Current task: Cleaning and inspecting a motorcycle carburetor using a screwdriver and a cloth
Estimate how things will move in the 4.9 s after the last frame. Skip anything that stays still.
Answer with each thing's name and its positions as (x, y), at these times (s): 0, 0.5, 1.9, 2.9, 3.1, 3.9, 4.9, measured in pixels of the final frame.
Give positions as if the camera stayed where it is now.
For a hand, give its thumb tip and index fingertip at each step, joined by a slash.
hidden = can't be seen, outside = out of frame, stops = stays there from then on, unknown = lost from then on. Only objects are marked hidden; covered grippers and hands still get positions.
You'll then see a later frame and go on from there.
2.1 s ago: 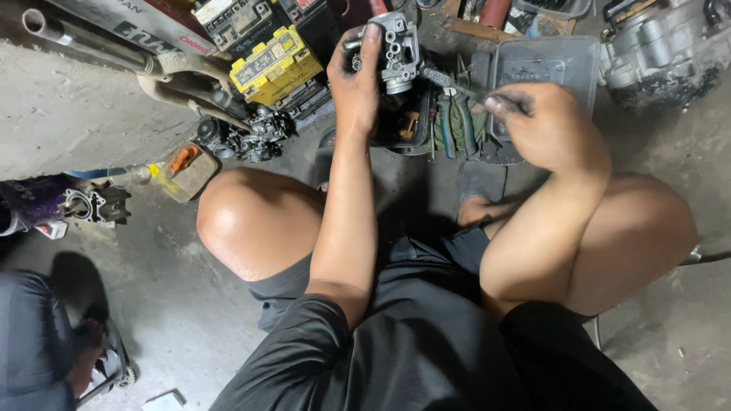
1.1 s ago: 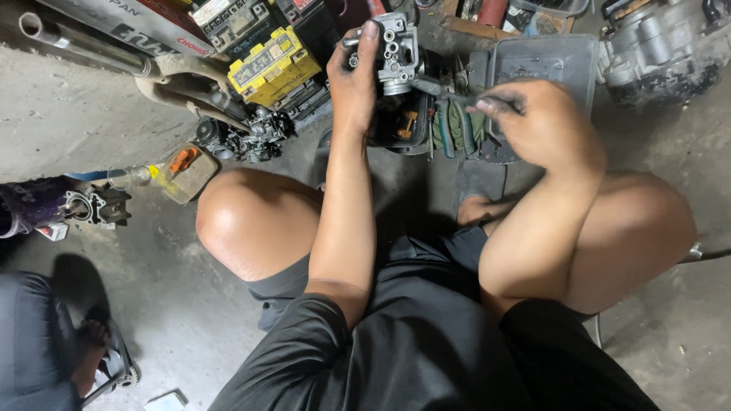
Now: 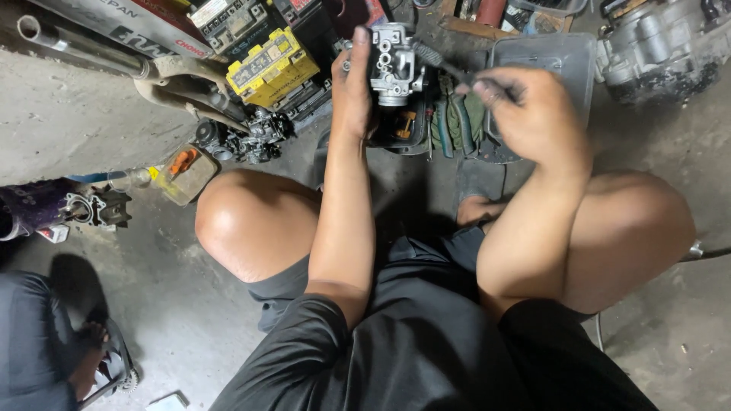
silver carburetor: (389, 64) (383, 67) (379, 55) (387, 57) (378, 50) (407, 79) (418, 97)
green-handled toothbrush: (466, 78) (457, 95) (467, 85) (471, 91) (490, 63) (472, 98) (506, 59)
left hand: (360, 42)/(374, 43) (340, 42)/(374, 42) (349, 37)/(361, 35) (362, 41)/(371, 33) (348, 36)/(360, 30) (407, 56)/(397, 58) (423, 69)/(396, 76)
right hand: (480, 91)/(466, 83) (473, 107)/(455, 110) (473, 91)/(479, 87) (470, 98)/(473, 92) (512, 71)/(511, 75) (476, 98)/(505, 83) (500, 53)/(534, 27)

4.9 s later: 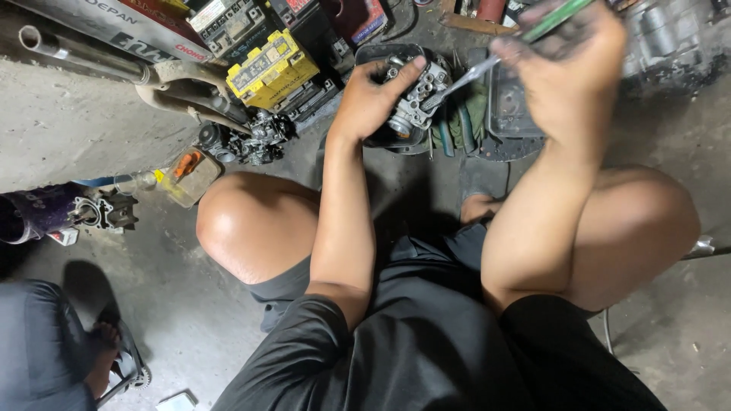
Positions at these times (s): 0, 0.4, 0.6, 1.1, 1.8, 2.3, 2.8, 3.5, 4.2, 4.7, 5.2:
silver carburetor: (416, 95) (417, 95) (414, 88) (418, 95) (416, 92) (423, 113) (421, 111) (423, 121) (428, 118) (427, 116) (425, 113)
green-handled toothbrush: (503, 54) (502, 43) (518, 45) (500, 47) (517, 41) (501, 59) (525, 59) (519, 63) (534, 47) (522, 56) (528, 52)
left hand: (420, 66)/(393, 73) (419, 65)/(385, 73) (410, 59)/(386, 72) (419, 65)/(388, 73) (413, 60)/(413, 81) (426, 83)/(399, 84) (422, 77)/(413, 98) (432, 90)/(405, 98) (430, 91)/(408, 91) (435, 88)/(413, 90) (429, 86)/(401, 79)
right hand: (497, 49)/(531, 21) (479, 59)/(498, 28) (490, 59)/(512, 33) (477, 53)/(505, 18) (482, 49)/(514, 24) (478, 73)/(502, 38) (496, 64)/(532, 39) (495, 68)/(519, 40) (554, 16)/(581, 5) (531, 33)/(557, 13) (540, 29)/(565, 12)

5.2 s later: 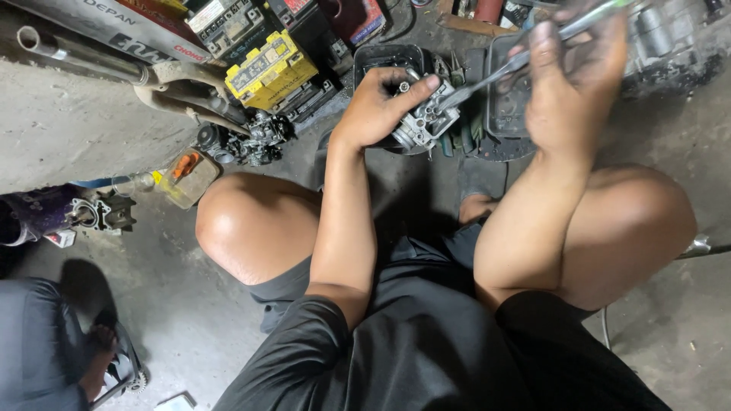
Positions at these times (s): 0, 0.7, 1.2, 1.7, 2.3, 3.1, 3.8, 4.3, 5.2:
silver carburetor: (425, 114) (416, 82) (400, 56) (384, 41) (434, 64) (437, 39) (434, 87) (420, 85) (420, 134)
green-handled toothbrush: (528, 54) (580, 39) (498, 94) (524, 88) (484, 71) (501, 73) (490, 110) (489, 91) (495, 43)
left hand: (429, 87)/(401, 81) (405, 63)/(405, 55) (391, 44)/(378, 31) (408, 58)/(361, 14) (411, 88)/(418, 16) (419, 98)/(351, 7) (455, 133)/(437, 51) (442, 128)/(418, 51) (415, 165)/(418, 98)
right hand: (540, 31)/(564, 14) (568, 31)/outside (442, 64)/(483, 83) (493, 50)/(526, 61) (430, 89)/(440, 50) (451, 68)/(455, 22) (433, 100)/(439, 32) (453, 112)/(448, 28) (469, 46)/(458, 53)

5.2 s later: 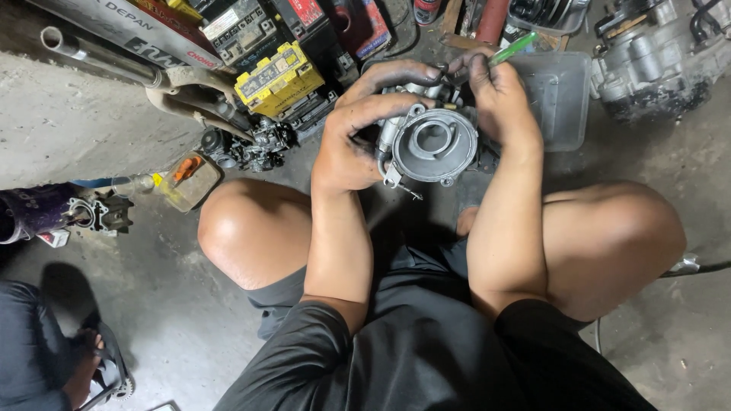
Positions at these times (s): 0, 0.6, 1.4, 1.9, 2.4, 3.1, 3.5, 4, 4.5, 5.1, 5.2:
silver carburetor: (429, 140) (425, 108) (416, 88) (403, 82) (421, 90) (428, 93) (432, 93) (435, 96) (438, 96) (441, 89) (439, 88)
green-handled toothbrush: (497, 58) (483, 58) (495, 55) (502, 54) (565, 66) (531, 99) (509, 92) (516, 86) (513, 97) (524, 90) (528, 86)
left hand: (424, 170)/(429, 106) (432, 140)/(420, 73) (430, 119)/(409, 55) (416, 111)/(396, 49) (424, 118)/(417, 58) (431, 123)/(423, 62) (437, 124)/(428, 60) (437, 124)/(430, 63) (435, 124)/(435, 63) (444, 119)/(436, 56) (442, 116)/(434, 56)
right hand: (473, 60)/(462, 66) (455, 82)/(463, 60) (460, 70)/(452, 52) (510, 42)/(519, 31) (597, 66)/(678, 41) (529, 97)/(555, 81) (490, 82)/(518, 78) (496, 76)/(540, 75) (492, 92)/(528, 85) (495, 76)/(543, 87) (513, 67)/(557, 76)

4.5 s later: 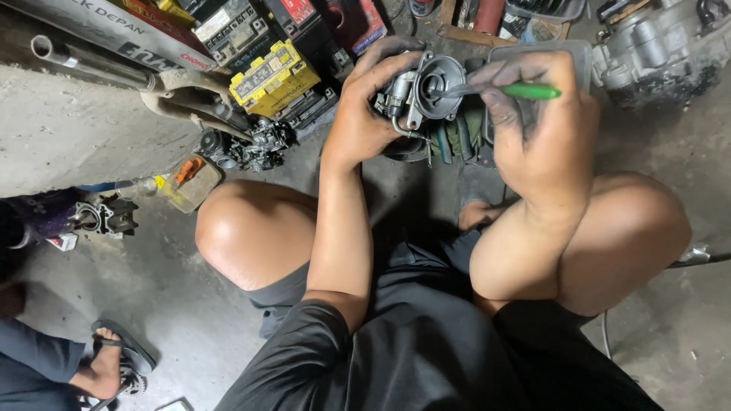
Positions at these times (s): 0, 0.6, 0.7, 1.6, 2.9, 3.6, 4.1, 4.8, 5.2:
silver carburetor: (428, 91) (430, 85) (428, 84) (417, 130) (362, 65) (368, 58) (381, 62) (409, 74) (429, 57)
green-handled toothbrush: (499, 90) (510, 83) (515, 79) (560, 47) (427, 93) (453, 76) (457, 80) hidden hidden
left hand: (427, 120)/(423, 58) (435, 115)/(424, 51) (433, 112)/(422, 51) (417, 152)/(408, 80) (323, 50)/(360, 40) (337, 49)/(390, 41) (343, 48)/(390, 43) (383, 63)/(359, 60) (364, 53)/(367, 47)
right hand: (478, 86)/(513, 78) (480, 70)/(530, 80) (499, 60)/(544, 67) (588, 38)/(618, 28) (441, 63)/(442, 61) (451, 99)/(448, 67) (456, 89)/(460, 74) (415, 89)/(427, 56) (456, 64)/(454, 39)

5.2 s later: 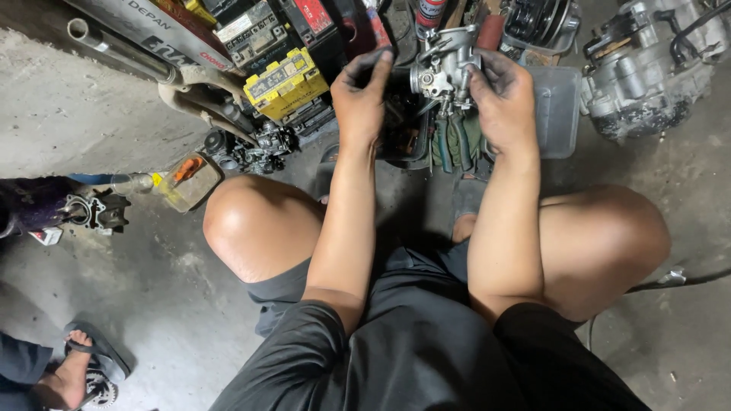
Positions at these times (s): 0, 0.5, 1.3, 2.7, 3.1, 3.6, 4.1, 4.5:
silver carburetor: (444, 69) (442, 67) (476, 47) (484, 49) (490, 51) (499, 58) stops
green cloth: (456, 139) (456, 139) (456, 139) (486, 114) (486, 114) (486, 112) (468, 114) (485, 112)
left hand: (385, 59)/(387, 54) (387, 56)/(398, 48) (449, 131)/(437, 119) (461, 148)/(451, 115) (467, 133)/(467, 121) (465, 123)/(455, 106) (436, 98)/(419, 86) (466, 103)/(447, 77)
right hand: (469, 76)/(469, 53) (466, 75)/(472, 49) (506, 56)/(503, 38) (518, 50)/(515, 37) (523, 53)/(520, 38) (534, 60)/(529, 65) (530, 61)/(528, 65) (534, 65)/(529, 63)

